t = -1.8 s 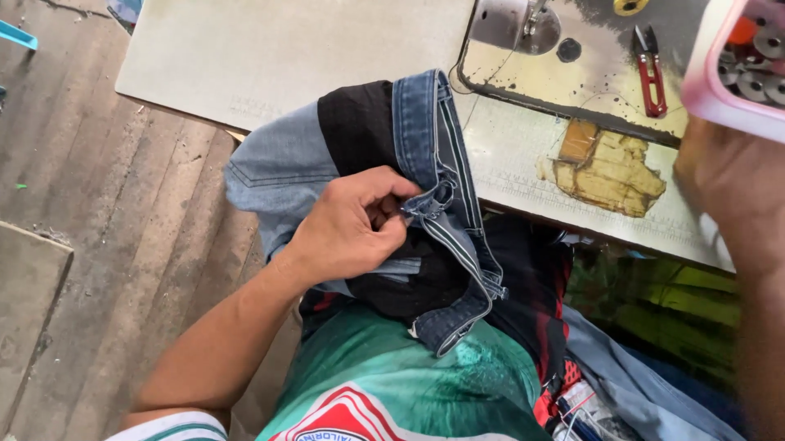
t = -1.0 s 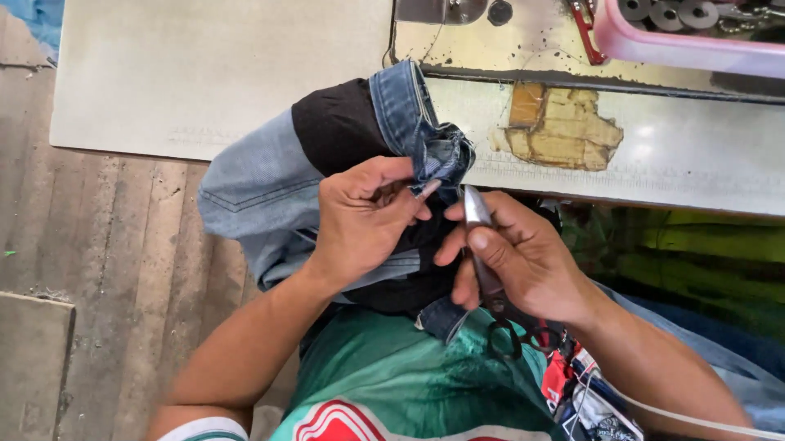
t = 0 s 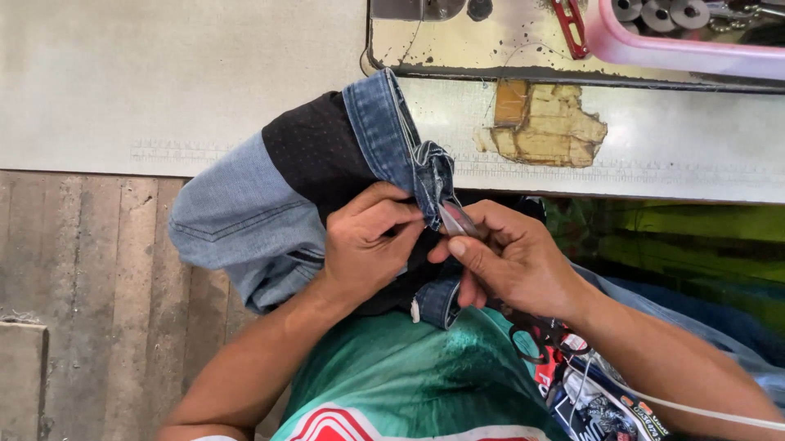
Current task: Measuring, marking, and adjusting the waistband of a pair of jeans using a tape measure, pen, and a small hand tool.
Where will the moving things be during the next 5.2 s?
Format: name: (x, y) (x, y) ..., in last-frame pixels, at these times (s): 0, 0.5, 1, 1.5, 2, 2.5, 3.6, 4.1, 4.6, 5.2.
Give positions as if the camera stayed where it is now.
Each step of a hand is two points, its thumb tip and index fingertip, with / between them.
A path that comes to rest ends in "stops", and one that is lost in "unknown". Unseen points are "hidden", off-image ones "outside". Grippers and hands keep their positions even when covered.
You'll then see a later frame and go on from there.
blue jeans with black panels: (313, 198) (310, 198) (306, 199) (308, 198) (306, 199) (288, 184) (286, 214) (298, 214) stops
large black-handled tailor scissors: (493, 282) (489, 297) (480, 295) (478, 296) (473, 294) (477, 229) (467, 214) (475, 215) (477, 218) (474, 202)
left hand: (422, 209)/(426, 213) (422, 211)/(425, 216) (418, 210)/(421, 219) (409, 211)/(416, 218) (415, 208)/(418, 217) (397, 181)/(403, 194) (390, 217)/(397, 221) (406, 233)/(416, 235) (420, 237)/(415, 226) (414, 230)/(418, 233)
right hand: (452, 242)/(442, 235) (452, 239)/(438, 234) (444, 240)/(433, 243) (449, 247)/(438, 243) (447, 234)/(432, 227) (459, 216)/(449, 214) (430, 214)/(421, 209) (431, 221)/(429, 211) (432, 225)/(432, 222) (431, 206)/(427, 201)

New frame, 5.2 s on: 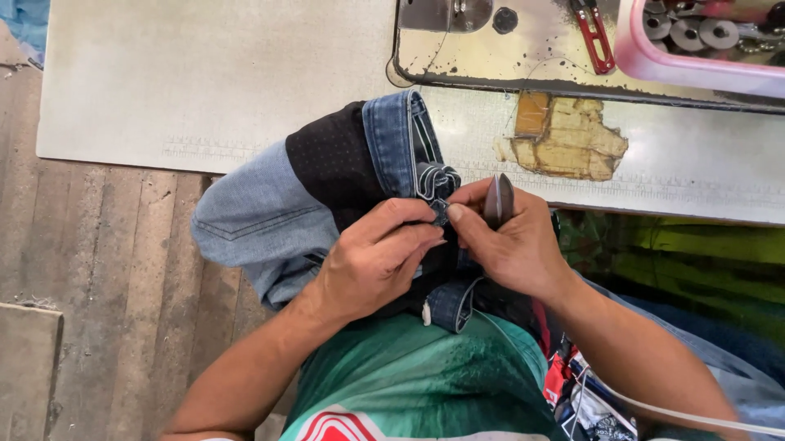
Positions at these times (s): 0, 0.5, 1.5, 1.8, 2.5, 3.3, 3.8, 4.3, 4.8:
blue jeans with black panels: (321, 208) (321, 212) (328, 214) (321, 213) (315, 204) (354, 210) (359, 215) (356, 208) (355, 209)
large black-handled tailor scissors: (498, 208) (489, 210) (483, 219) (491, 223) (544, 256) (529, 221) (639, 224) (647, 230) (646, 230)
left hand: (440, 231)/(444, 234) (426, 219)/(437, 220) (432, 216)/(441, 226) (422, 217)/(432, 216) (426, 171)/(405, 184) (474, 206)/(455, 219) (478, 225)/(459, 243) (478, 225)/(456, 245) (477, 224)/(454, 251)
right hand: (454, 210)/(450, 205) (447, 217)/(443, 219) (446, 216)/(443, 229) (449, 219)/(450, 237) (533, 272)/(510, 255) (532, 232)/(528, 238) (534, 231)/(567, 223) (532, 235)/(576, 228) (519, 237)/(557, 225)

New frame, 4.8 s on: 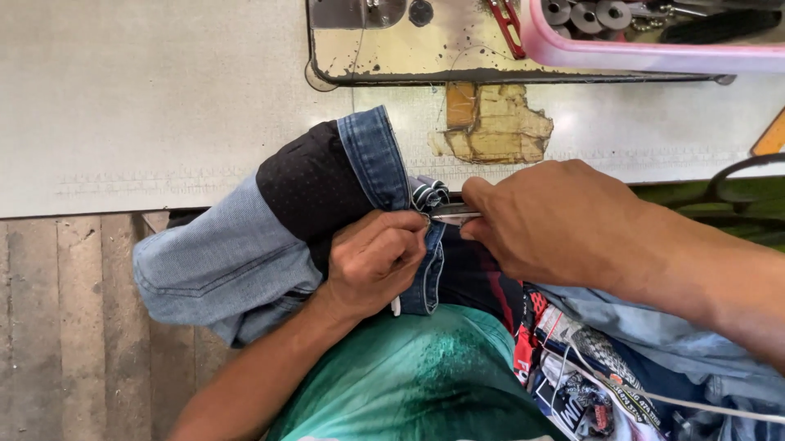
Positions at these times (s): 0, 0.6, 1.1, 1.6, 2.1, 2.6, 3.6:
blue jeans with black panels: (294, 229) (303, 224) (284, 223) (283, 230) (279, 241) (275, 243) (290, 239)
large black-handled tailor scissors: (583, 206) (590, 201) (448, 209) (437, 217) (436, 252) (435, 243) (475, 280)
left hand: (425, 225)/(406, 255) (416, 229)/(400, 254) (403, 222)/(388, 248) (394, 229)/(404, 225) (382, 266)/(377, 287) (379, 265)/(382, 273) (413, 256)/(418, 268)
right hand: (469, 228)/(503, 211) (466, 222)/(493, 215) (425, 224)/(438, 235) (409, 231)/(417, 238) (403, 273)/(415, 276) (427, 257)/(416, 267) (475, 306)/(493, 306)

